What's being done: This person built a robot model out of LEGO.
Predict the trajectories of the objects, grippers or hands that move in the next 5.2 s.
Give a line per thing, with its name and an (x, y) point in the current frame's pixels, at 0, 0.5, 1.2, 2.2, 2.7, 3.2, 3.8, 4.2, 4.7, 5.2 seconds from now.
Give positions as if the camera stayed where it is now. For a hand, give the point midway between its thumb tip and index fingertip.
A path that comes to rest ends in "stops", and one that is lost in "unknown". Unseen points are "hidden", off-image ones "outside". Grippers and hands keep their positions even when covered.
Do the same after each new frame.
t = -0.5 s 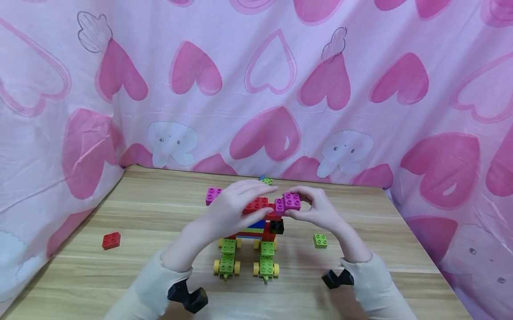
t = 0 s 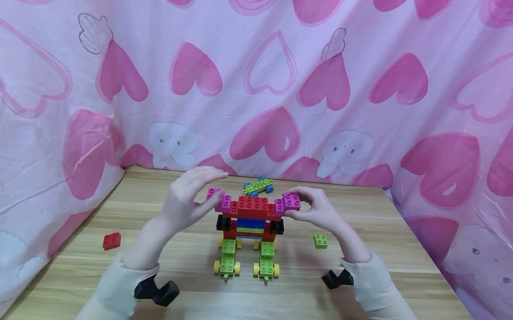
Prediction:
small red square brick: (112, 241) (112, 241) (112, 241) (113, 239) (112, 238) (121, 230) (153, 199) (175, 186) (212, 179) (245, 189)
left hand: (225, 185) (173, 178) (130, 199) (119, 241) (115, 243) (124, 234) (156, 202) (180, 186) (216, 179) (250, 192)

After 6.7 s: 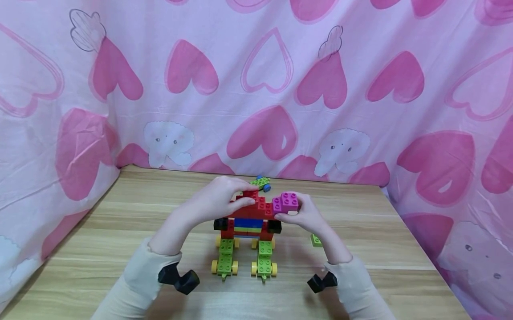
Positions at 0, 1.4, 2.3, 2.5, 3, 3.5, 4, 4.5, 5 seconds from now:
left hand: (257, 199) (258, 200) (257, 200) (257, 200) (257, 201) (258, 200) (248, 202) stops
right hand: (276, 209) (276, 209) (276, 210) (277, 210) (277, 211) (288, 215) (304, 223) (315, 237) (318, 243)

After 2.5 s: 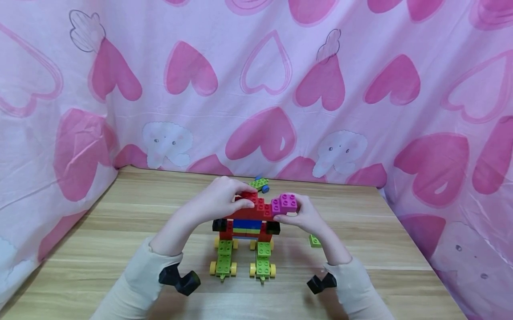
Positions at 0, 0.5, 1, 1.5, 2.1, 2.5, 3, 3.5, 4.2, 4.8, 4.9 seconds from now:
small lime green square brick: (315, 241) (315, 241) (315, 241) (315, 241) (315, 241) (315, 240) (315, 238) (308, 216) (297, 185) (270, 177) (265, 178)
left hand: (256, 201) (256, 201) (257, 201) (248, 203) stops
right hand: (275, 211) (276, 211) (287, 216) (302, 224) (313, 237) (316, 244) (316, 241) (309, 217) (297, 184) (270, 178) (265, 180)

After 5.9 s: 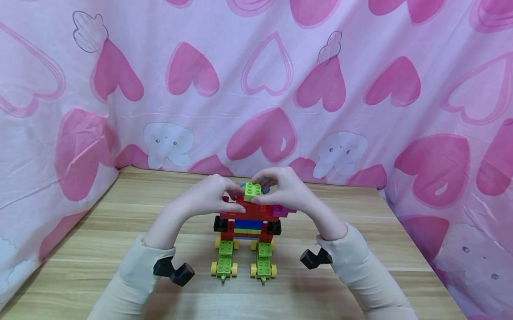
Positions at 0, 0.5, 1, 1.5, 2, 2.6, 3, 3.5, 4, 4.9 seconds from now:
green car base with blue wheels: (244, 186) (244, 186) (244, 186) (244, 186) (244, 186) (244, 186) (244, 186) (244, 186) (244, 186) (257, 183)
right hand: (251, 193) (251, 194) (250, 195) (249, 195) (250, 196) (250, 197) (251, 195) (276, 158) (269, 167) (254, 189)

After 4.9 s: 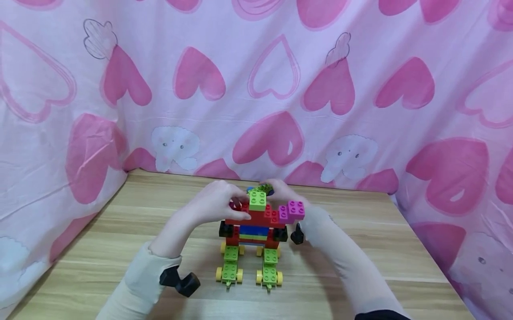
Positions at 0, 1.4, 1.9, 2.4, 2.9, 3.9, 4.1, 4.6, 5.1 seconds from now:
green car base with blue wheels: (261, 189) (261, 189) (268, 186) (275, 184) (282, 179) (270, 169) (260, 175) (248, 188) (250, 189)
left hand: (251, 212) (251, 212) (251, 211) (250, 211) (250, 211) (241, 170) (243, 166) (250, 177) (251, 186)
right hand: (260, 193) (265, 192) (270, 188) (278, 185) (287, 179) (278, 167) (269, 173) (256, 187) (254, 191)

